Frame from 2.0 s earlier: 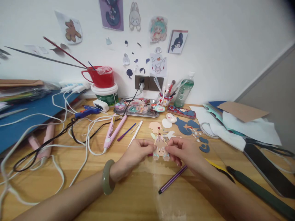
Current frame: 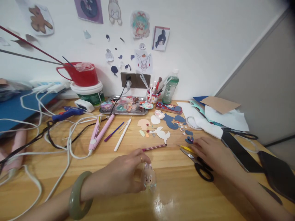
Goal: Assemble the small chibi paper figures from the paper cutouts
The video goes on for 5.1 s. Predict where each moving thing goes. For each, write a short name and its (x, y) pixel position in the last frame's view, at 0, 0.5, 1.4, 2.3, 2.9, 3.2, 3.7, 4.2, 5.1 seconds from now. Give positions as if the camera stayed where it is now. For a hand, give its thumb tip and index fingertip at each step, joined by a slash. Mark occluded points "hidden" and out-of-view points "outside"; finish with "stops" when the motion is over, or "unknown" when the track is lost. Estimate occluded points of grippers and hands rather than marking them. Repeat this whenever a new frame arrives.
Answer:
thin yellow pointed tool: (188, 149) (181, 147) hidden hidden hidden hidden hidden hidden hidden
left hand: (142, 187)/(152, 166) (141, 190)/(152, 163) (149, 201)/(148, 166) (149, 198)/(146, 168) (149, 199)/(147, 169) (150, 200)/(146, 169) (150, 196)/(146, 169) stops
right hand: (194, 146)/(195, 146) (185, 148)/(188, 150) (158, 176)/(157, 178) (156, 177)/(152, 178) stops

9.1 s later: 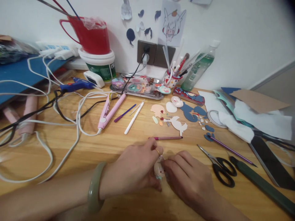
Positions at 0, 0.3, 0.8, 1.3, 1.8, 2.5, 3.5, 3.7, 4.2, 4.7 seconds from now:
thin yellow pointed tool: (165, 157) (165, 157) (165, 157) hidden hidden (172, 163) hidden hidden hidden hidden
left hand: (160, 191)/(159, 159) (159, 190)/(159, 159) (159, 191)/(158, 160) (159, 191)/(158, 159) (159, 191)/(159, 159) (161, 191)/(159, 155) (164, 196)/(160, 158) stops
right hand: (169, 169)/(164, 167) (168, 169)/(164, 167) (168, 172)/(164, 167) (167, 171)/(162, 166) (167, 174)/(163, 167) (177, 166)/(172, 164) (169, 176)/(163, 171) (170, 179)/(165, 175) (171, 180)/(166, 176) (171, 182)/(166, 178)

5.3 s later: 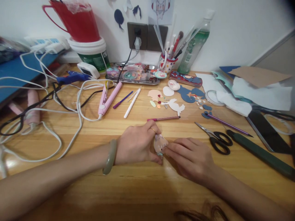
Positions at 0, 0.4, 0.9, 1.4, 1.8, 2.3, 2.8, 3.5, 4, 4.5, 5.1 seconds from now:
left hand: (163, 163)/(159, 134) (163, 163)/(158, 134) (163, 162)/(159, 134) (162, 162)/(158, 135) (162, 161)/(158, 134) (157, 160)/(164, 134) stops
right hand: (170, 153)/(165, 150) (171, 150)/(165, 147) (171, 152)/(165, 148) (172, 146)/(167, 140) (176, 141)/(170, 137) (172, 146)/(166, 143) (171, 145)/(167, 141) (171, 145)/(166, 142) (170, 147)/(165, 143) (169, 146)/(165, 141) (171, 144)/(167, 139)

